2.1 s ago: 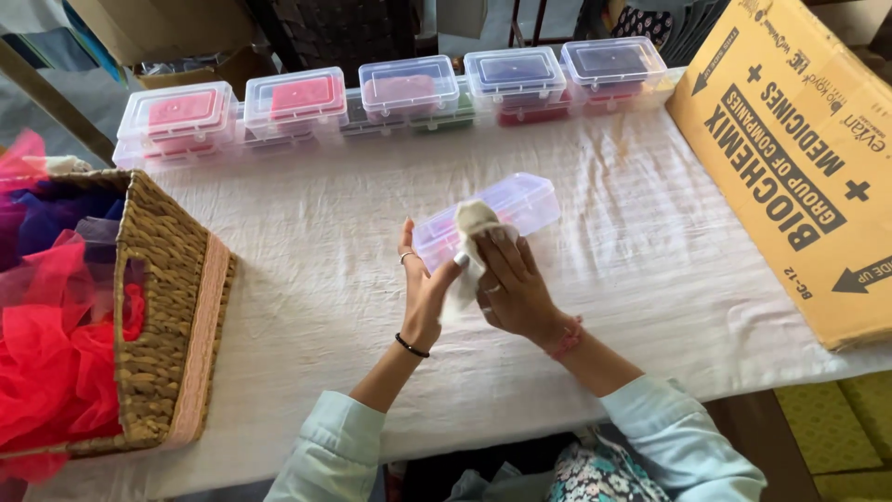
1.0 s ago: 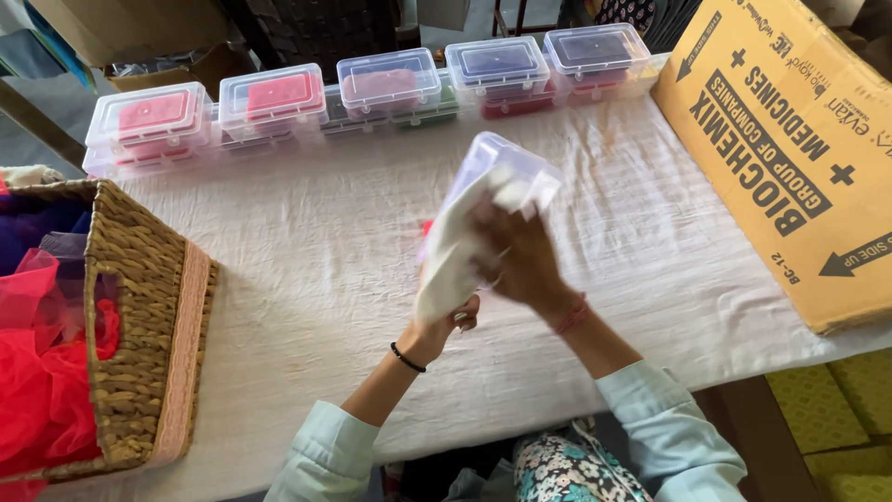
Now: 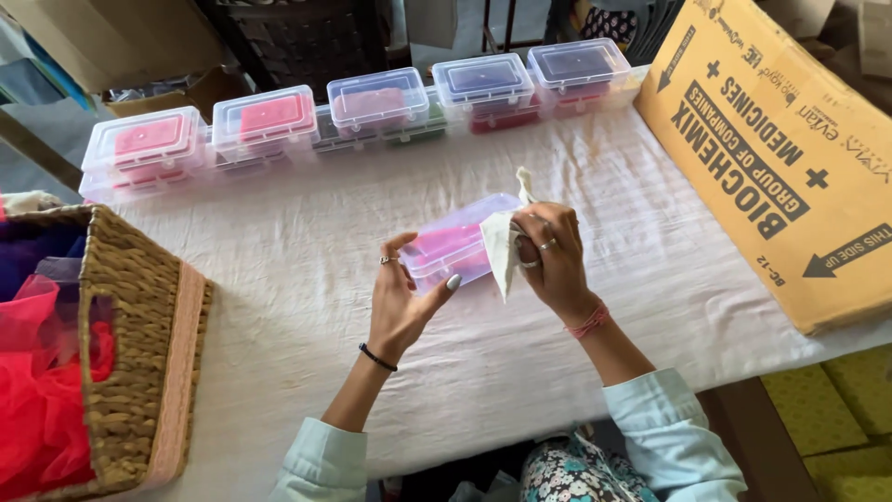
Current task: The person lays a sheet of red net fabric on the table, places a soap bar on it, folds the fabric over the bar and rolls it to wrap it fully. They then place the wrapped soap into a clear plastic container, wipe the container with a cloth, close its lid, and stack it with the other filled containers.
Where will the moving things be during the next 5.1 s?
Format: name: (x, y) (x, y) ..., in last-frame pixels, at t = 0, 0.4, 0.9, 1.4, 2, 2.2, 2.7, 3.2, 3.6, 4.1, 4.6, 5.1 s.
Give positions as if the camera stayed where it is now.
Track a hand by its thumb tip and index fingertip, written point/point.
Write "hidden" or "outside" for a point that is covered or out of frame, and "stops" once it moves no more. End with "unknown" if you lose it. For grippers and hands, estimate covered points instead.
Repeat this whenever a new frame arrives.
clear plastic container with hinged lid: (464, 244) (456, 248) (477, 260) (476, 260) (436, 253) (437, 258) (471, 253) (461, 270) (478, 260) (470, 269) (445, 252) (416, 238)
white wiping cloth: (502, 240) (500, 238) (453, 275) (467, 265) (482, 253) (486, 254) (457, 268) (487, 236) (521, 216) (559, 203) (479, 244) (472, 252)
left hand: (459, 279)/(412, 237) (456, 280)/(414, 235) (452, 283)/(423, 241) (453, 279)/(424, 243) (403, 252)/(391, 237) (402, 254)/(395, 239) (477, 319)/(419, 244) (489, 324)/(426, 268) (479, 338)/(409, 250) (459, 286)/(452, 249) (433, 268)/(412, 228) (397, 256)/(382, 223)
right hand: (515, 237)/(514, 214) (514, 236)/(516, 216) (457, 296)/(455, 268) (481, 284)/(482, 265) (490, 255)/(487, 229) (496, 255)/(497, 237) (462, 279)/(446, 248) (486, 249)/(468, 216) (529, 221)/(514, 214) (564, 204)/(551, 208) (494, 257)/(488, 223) (486, 275)/(482, 240)

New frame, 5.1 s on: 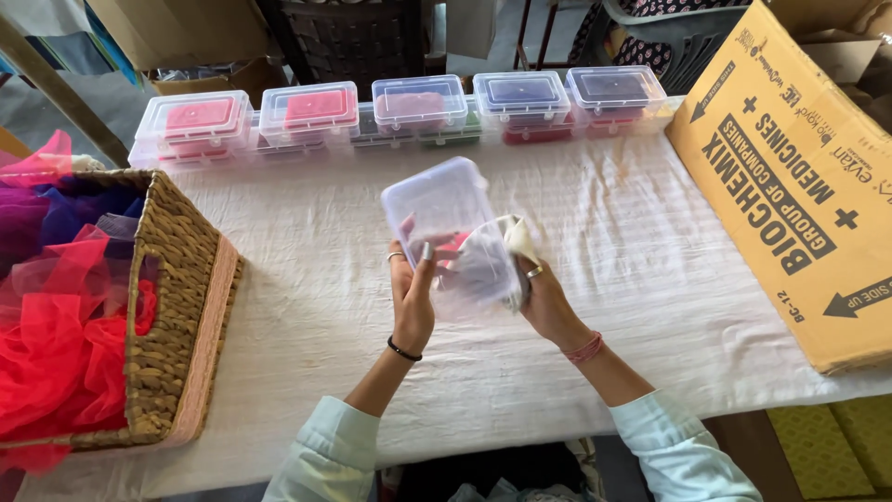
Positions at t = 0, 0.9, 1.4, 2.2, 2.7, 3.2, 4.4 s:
clear plastic container with hinged lid: (449, 234) (455, 234) (475, 248) (459, 245) (515, 282) (435, 230) (439, 258)
white wiping cloth: (496, 257) (538, 238) (529, 225) (491, 260) (551, 238) (487, 284) (505, 276)
left hand: (430, 249)/(417, 217) (416, 241)/(423, 230) (448, 261)/(459, 247) (431, 257)/(455, 233) (520, 322)/(495, 258) (477, 281)/(401, 228) (435, 268)/(387, 220)
right hand: (507, 280)/(507, 246) (529, 255)/(516, 265) (509, 244)/(547, 200) (488, 282)/(493, 233) (567, 270)/(530, 231) (501, 310)/(480, 259) (509, 287)/(494, 256)

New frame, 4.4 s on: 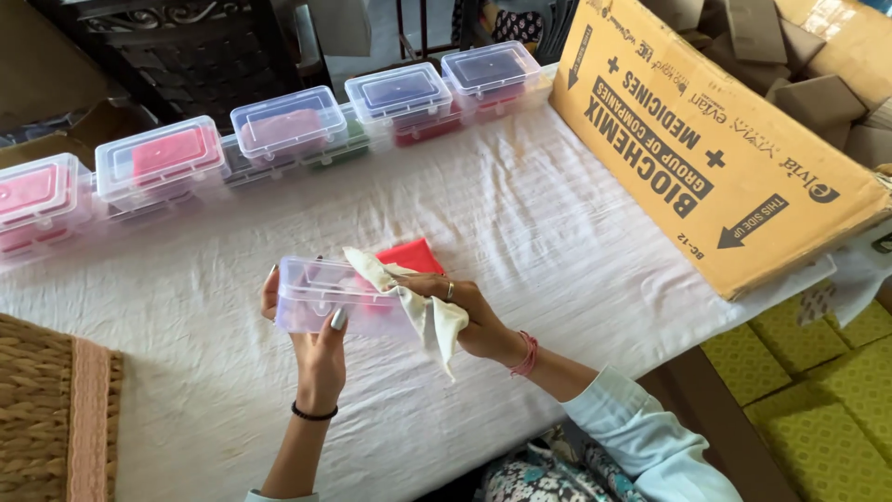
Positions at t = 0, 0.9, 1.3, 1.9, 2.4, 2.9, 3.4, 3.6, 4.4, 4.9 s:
clear plastic container with hinged lid: (346, 297) (391, 291) (429, 306) (403, 295) (402, 298) (416, 295) (376, 286) (378, 262) (343, 271) (381, 272)
white wiping cloth: (418, 300) (462, 255) (485, 245) (527, 233) (406, 252) (423, 245) (421, 262) (373, 311) (376, 301) (367, 321)
left hand: (341, 313)/(277, 271) (366, 350)/(314, 266) (384, 328)/(388, 285) (336, 289)/(362, 282) (351, 291)/(375, 274) (357, 289)/(385, 279) (309, 285)/(343, 264) (319, 290)/(344, 266) (277, 294)/(309, 264) (321, 299)/(345, 273)
right hand: (424, 310)/(401, 282) (492, 236)/(478, 228) (501, 227)/(491, 217) (515, 246)/(540, 208) (414, 284)/(396, 230) (439, 272)/(406, 225) (436, 280)/(410, 261) (400, 330)/(381, 305) (390, 332)/(382, 296) (379, 366)/(356, 352)

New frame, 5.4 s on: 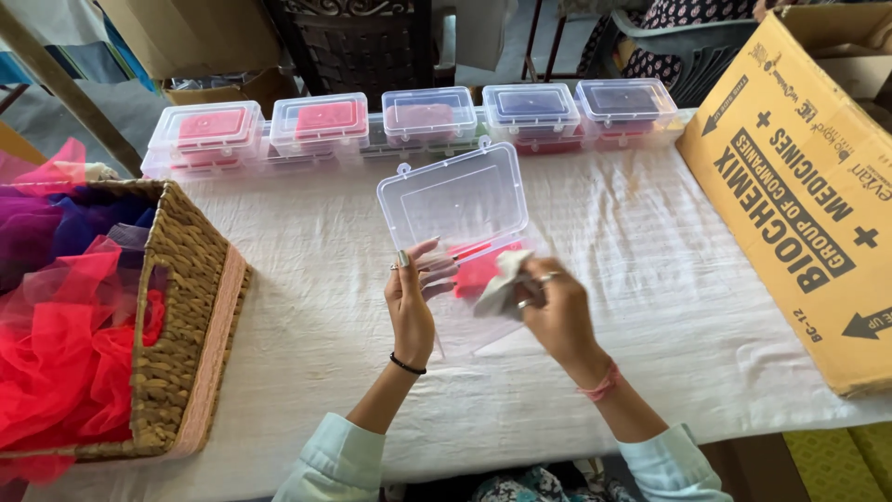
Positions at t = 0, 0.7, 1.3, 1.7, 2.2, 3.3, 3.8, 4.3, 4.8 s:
clear plastic container with hinged lid: (463, 251) (499, 279) (515, 291) (519, 290) (493, 279) (446, 242) (459, 242) (443, 245) (441, 235)
white wiping cloth: (503, 284) (532, 223) (482, 237) (541, 229) (470, 236) (445, 287) (438, 292) (481, 280) (431, 323)
left hand: (402, 257)/(435, 244) (450, 269)/(467, 246) (468, 279)/(483, 261) (467, 275)/(483, 252) (437, 265)/(453, 249) (395, 250)/(413, 234) (393, 251)/(416, 240) (376, 249)/(398, 235) (377, 251)/(398, 237)
right hand: (528, 291)/(522, 268) (554, 266)/(535, 216) (496, 280)/(479, 246) (555, 255)/(547, 217) (492, 269)/(470, 245) (458, 307)/(454, 298) (450, 296)/(449, 278) (487, 285)/(491, 274) (433, 340)/(430, 328)

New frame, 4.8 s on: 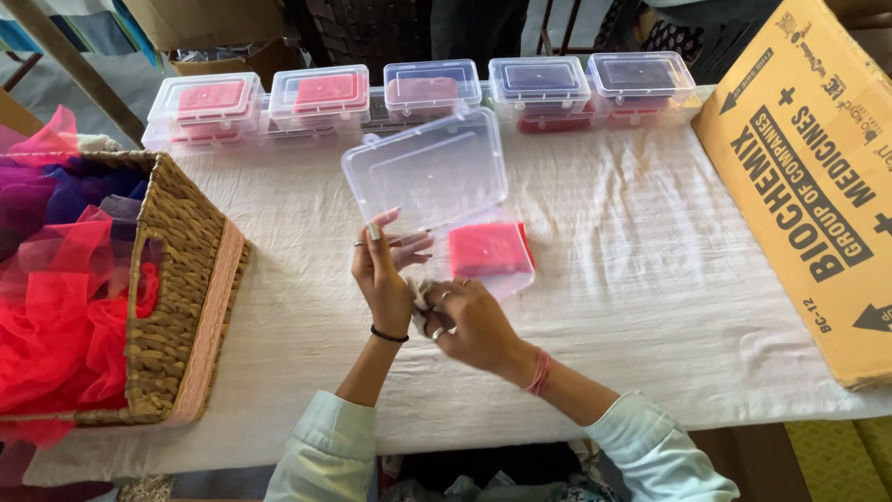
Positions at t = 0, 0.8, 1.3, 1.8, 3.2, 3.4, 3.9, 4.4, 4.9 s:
clear plastic container with hinged lid: (439, 216) (372, 228) (371, 229) (375, 229) (452, 247) (453, 246) (453, 246) (464, 252) (474, 282)
white wiping cloth: (424, 304) (604, 210) stops
soap bar wrapped in red net: (489, 250) (487, 253) (489, 252) (500, 246) (455, 287) (455, 288) (458, 283) (467, 280) (467, 280)
left hand: (373, 230)/(395, 216) (308, 221)/(335, 219) (310, 220)/(336, 220) (312, 220)/(339, 219) (416, 236)/(404, 219) (417, 236)/(403, 220) (414, 233)/(404, 218) (374, 223)/(394, 202) (429, 246)/(437, 252)
right hand: (426, 321)/(424, 309) (518, 244)/(531, 245) (504, 251)/(519, 243) (528, 238)/(529, 226) (479, 280)/(493, 249) (466, 300)/(465, 258) (468, 309)/(461, 270) (563, 197)/(553, 178) (537, 216)/(510, 234)

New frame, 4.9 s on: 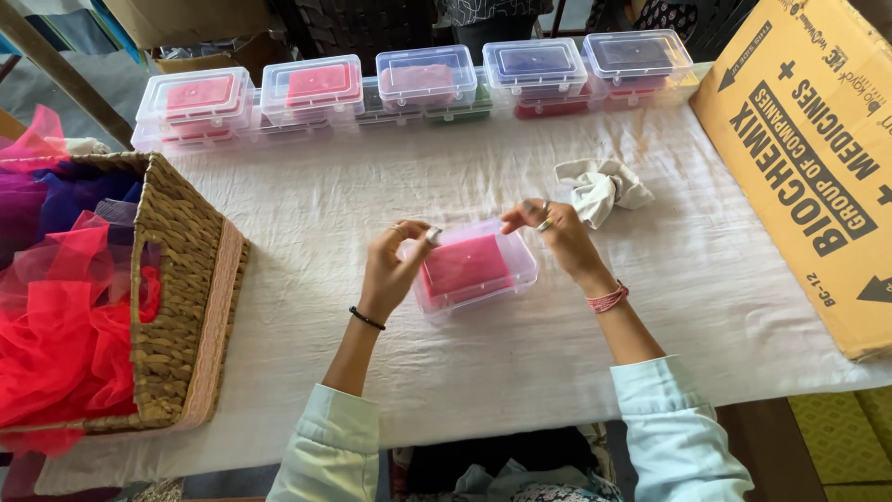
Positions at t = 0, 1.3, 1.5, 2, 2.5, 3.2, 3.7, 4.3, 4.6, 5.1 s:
clear plastic container with hinged lid: (472, 266) (472, 259) (472, 260) (472, 256) (456, 250) (167, 64) (173, 69) (190, 74) (216, 64) (226, 61)
soap bar wrapped in red net: (466, 269) (466, 269) (466, 269) (467, 256) (448, 242) (167, 59) (171, 63) (191, 64) (214, 56) (225, 56)
left hand: (425, 232)/(434, 239) (450, 315)/(455, 234) (449, 311)/(457, 231) (456, 314)/(454, 235) (471, 281)/(476, 250) (189, 78)/(180, 57) (241, 96)/(201, 54) (253, 103)/(223, 63) (272, 99)/(245, 53) (270, 102)/(237, 56)
right hand: (532, 196)/(506, 217) (516, 296)/(493, 261) (519, 297)/(494, 263) (520, 289)/(494, 261) (506, 294)/(508, 260) (508, 290)/(515, 256) (508, 298)/(514, 264) (507, 297)/(508, 266) (503, 300)/(504, 268) (498, 291)/(496, 257)

